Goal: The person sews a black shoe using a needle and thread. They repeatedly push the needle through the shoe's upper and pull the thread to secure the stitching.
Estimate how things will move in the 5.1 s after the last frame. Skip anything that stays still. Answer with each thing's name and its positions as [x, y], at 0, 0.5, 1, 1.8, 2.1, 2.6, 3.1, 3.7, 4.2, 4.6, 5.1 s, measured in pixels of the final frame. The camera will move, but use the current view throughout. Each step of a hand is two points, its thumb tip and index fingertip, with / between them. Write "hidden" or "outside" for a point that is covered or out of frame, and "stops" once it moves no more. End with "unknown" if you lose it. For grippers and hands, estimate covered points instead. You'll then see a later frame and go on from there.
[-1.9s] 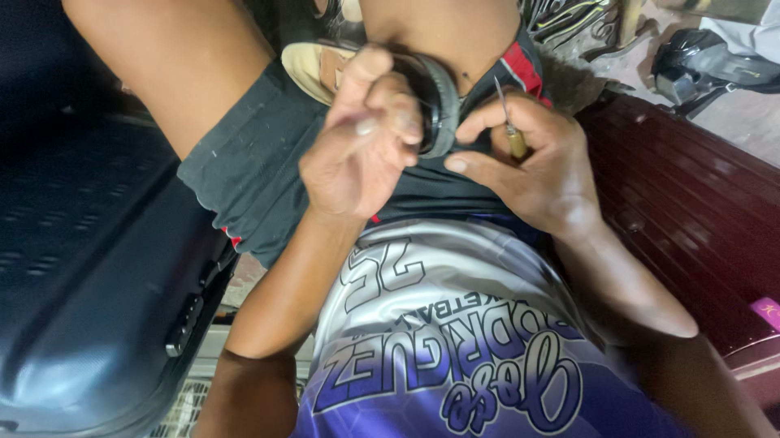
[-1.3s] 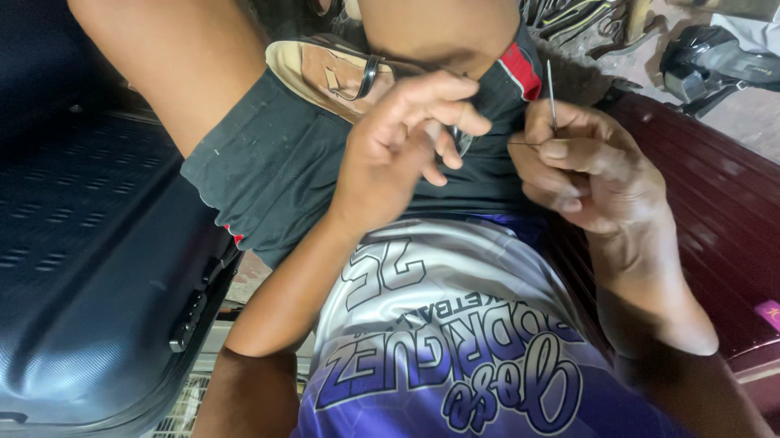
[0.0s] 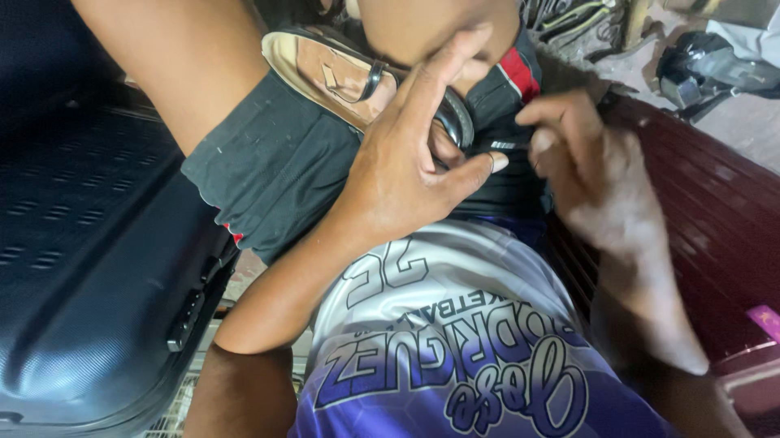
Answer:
black strap shoe: [366, 90] [354, 99] [374, 97] [368, 92] [373, 98] stops
wooden-handled sewing awl: [518, 146] [542, 154] [515, 122] [514, 114] stops
thin black thread: [491, 161] [426, 150] [361, 139] [292, 112] [146, 108] hidden hidden [344, 114] [367, 116] [284, 191] [273, 182]
left hand: [495, 163]/[474, 21] [436, 130]/[446, 54] [331, 138]/[339, 136] [239, 111]/[217, 141] [149, 130]/[153, 160] [368, 117]/[359, 105] [375, 115]/[369, 108] [316, 98]/[303, 83] [339, 92]/[339, 77] [209, 206]/[204, 204] [199, 196]/[173, 168]
right hand: [545, 136]/[532, 131] [499, 165]/[514, 113] [459, 144]/[489, 82] [448, 130]/[479, 89] [453, 135]/[480, 86] [449, 140]/[477, 88] [450, 143]/[475, 88] [452, 143]/[481, 91] [453, 141]/[480, 81] [453, 146]/[482, 91] [456, 138]/[482, 85]

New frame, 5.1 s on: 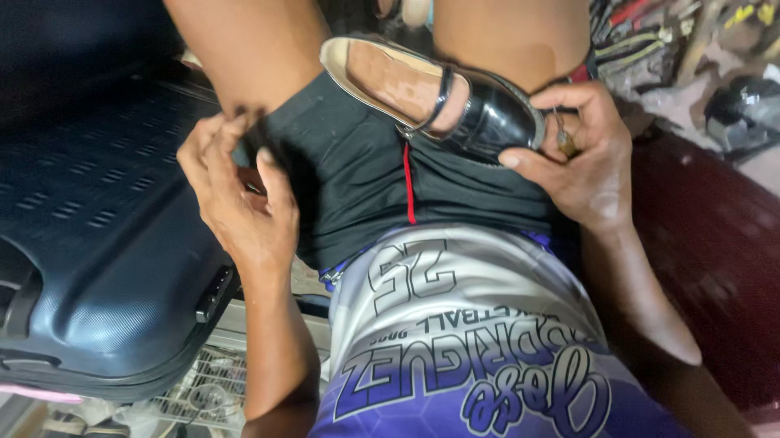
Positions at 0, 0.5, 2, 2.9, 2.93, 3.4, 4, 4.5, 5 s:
wooden-handled sewing awl: [563, 135] [555, 132] hidden [569, 172] [579, 171] [605, 155] [605, 131] [560, 154] [518, 176]
thin black thread: [329, 158] hidden [425, 110] [444, 94] [443, 95] hidden hidden hidden hidden
left hand: [260, 158]/[243, 127] [389, 124]/[419, 114] [446, 121]/[424, 119] [441, 116]/[451, 108] [441, 115]/[449, 109] [447, 130]/[444, 122] [451, 119]/[426, 129] [466, 173]/[471, 144] [461, 176]/[462, 146]
right hand: [506, 148]/[542, 101] [501, 149]/[537, 103] [484, 197]/[544, 98] [523, 165]/[551, 169] [532, 162]/[558, 173] [620, 134]/[602, 159] [592, 121]/[580, 164] [729, 98]/[679, 109] [524, 183]/[508, 160]

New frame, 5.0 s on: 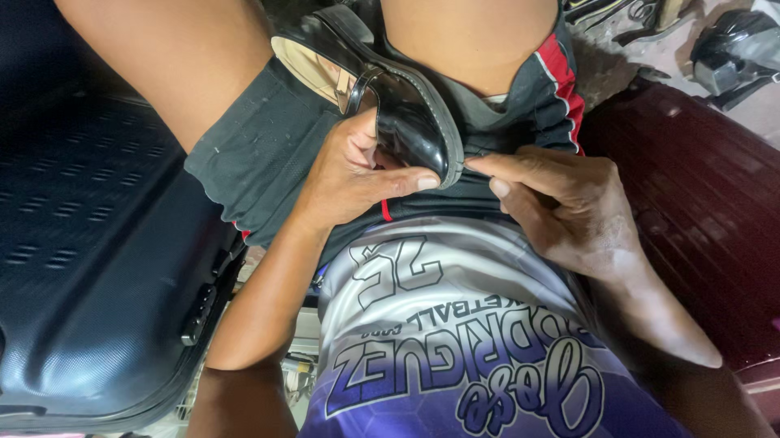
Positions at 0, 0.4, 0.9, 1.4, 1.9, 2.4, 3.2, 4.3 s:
black strap shoe: [375, 97] [369, 96] [365, 95] [367, 99] [383, 94] [393, 89] [381, 96] [377, 85]
wooden-handled sewing awl: [490, 174] [489, 168] [488, 157] [496, 155] [528, 138] [539, 127] [522, 140] [471, 130]
thin black thread: hidden hidden hidden hidden [315, 174] [336, 154] [384, 108] hidden
left hand: [430, 180]/[428, 147] [440, 178]/[433, 149] [450, 173]/[437, 131] [450, 163]/[441, 126] [259, 199]/[268, 209] [357, 170]/[352, 134] [375, 122]/[381, 110] [398, 112]/[386, 131]
right hand: [497, 181]/[476, 160] [523, 174]/[489, 153] [508, 155]/[486, 148] [475, 155]/[483, 157] [514, 141]/[507, 131] [525, 137]/[519, 121] [532, 151]/[527, 142] [478, 117]/[493, 128]

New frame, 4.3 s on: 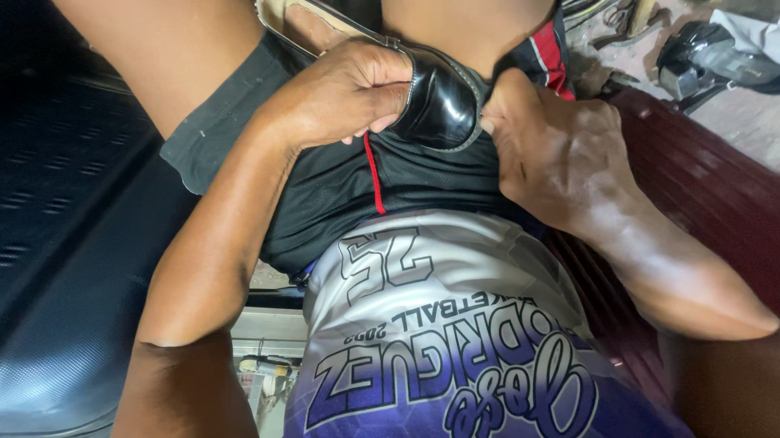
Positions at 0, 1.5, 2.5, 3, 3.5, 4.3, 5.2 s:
black strap shoe: [384, 67] [393, 72] [372, 78] [373, 77] [370, 74] [372, 71] [375, 81]
wooden-handled sewing awl: [483, 119] hidden [558, 149] [589, 127] [561, 120] [515, 146] [527, 154]
thin black thread: hidden hidden [518, 157] [508, 140] [491, 134] hidden hidden
left hand: [404, 98]/[391, 118] [396, 110]/[405, 95] [475, 179]/[475, 138] [467, 146]/[462, 138] [468, 148]/[467, 136] [461, 123]/[463, 98] [507, 197]/[534, 82]
right hand: [491, 105]/[505, 117] [546, 131]/[640, 124] [497, 171]/[578, 160] [537, 147]/[555, 142] [513, 117]/[515, 128] [467, 165]/[496, 139] [507, 159]/[515, 157]

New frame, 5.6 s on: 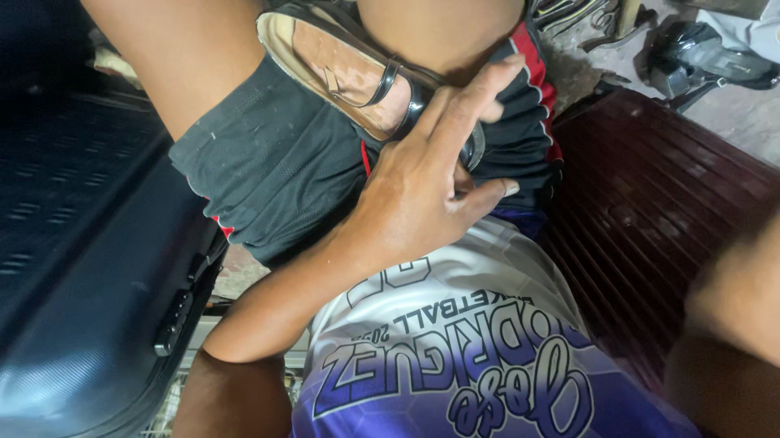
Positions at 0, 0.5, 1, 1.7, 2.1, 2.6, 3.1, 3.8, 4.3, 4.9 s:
black strap shoe: [370, 88] [368, 90] [373, 85] [401, 90] [385, 88] [387, 90] [387, 86] [387, 91] [384, 81] [382, 103]
wooden-handled sewing awl: [517, 148] [518, 146] [519, 145] [532, 123] [523, 127] [521, 125] [516, 129] [506, 135] [505, 118] [526, 99]
thin black thread: hidden [501, 170] [540, 158] [406, 114] [292, 127] [163, 120] [175, 111] [183, 108] [197, 102] [220, 94]
left hand: [506, 194]/[500, 56] [507, 171]/[474, 45] [411, 108]/[436, 66] [396, 114]/[387, 111] [233, 121]/[220, 163] [312, 135]/[318, 120] [405, 117]/[401, 95] [394, 102]/[364, 118] [386, 112]/[385, 98] [392, 123]/[355, 123]
right hand: [563, 69]/[560, 59] [566, 160]/[547, 137] [455, 161]/[501, 102] [477, 151]/[513, 87] [460, 142]/[492, 94] [462, 145]/[496, 91] [452, 153]/[485, 88] [440, 162]/[472, 93] [440, 152]/[467, 91] [476, 176]/[490, 110]

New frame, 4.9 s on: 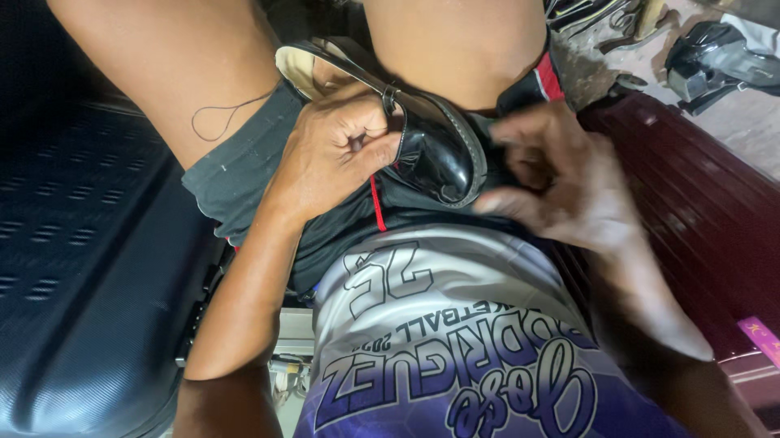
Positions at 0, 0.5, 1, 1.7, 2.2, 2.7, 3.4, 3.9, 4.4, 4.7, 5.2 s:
black strap shoe: [390, 122] [387, 120] [370, 119] [365, 112] [368, 113] [369, 102] [392, 113] [398, 108] stops
wooden-handled sewing awl: [538, 129] [564, 115] [571, 132] [472, 196] [482, 183] [462, 172] [522, 161] [534, 149] stops
thin black thread: [225, 117] [237, 114] [511, 157] hidden hidden hidden [314, 176] [359, 142] [377, 133] [387, 128] [411, 139]
left hand: [400, 142]/[362, 142] [398, 138]/[356, 144] [428, 194]/[425, 170] [421, 195]/[421, 172] [449, 197]/[434, 161] [447, 187]/[428, 137] [249, 191]/[258, 207] [372, 182]/[345, 140] [409, 130]/[404, 130] [376, 134]/[365, 125] [403, 126]/[408, 105]
right hand: [483, 197]/[501, 130] [539, 138]/[528, 173] [567, 144]/[529, 151] [485, 205]/[459, 181] [501, 183]/[475, 170] [480, 165]/[478, 177] [517, 164]/[504, 154] [532, 159]/[522, 146] stops

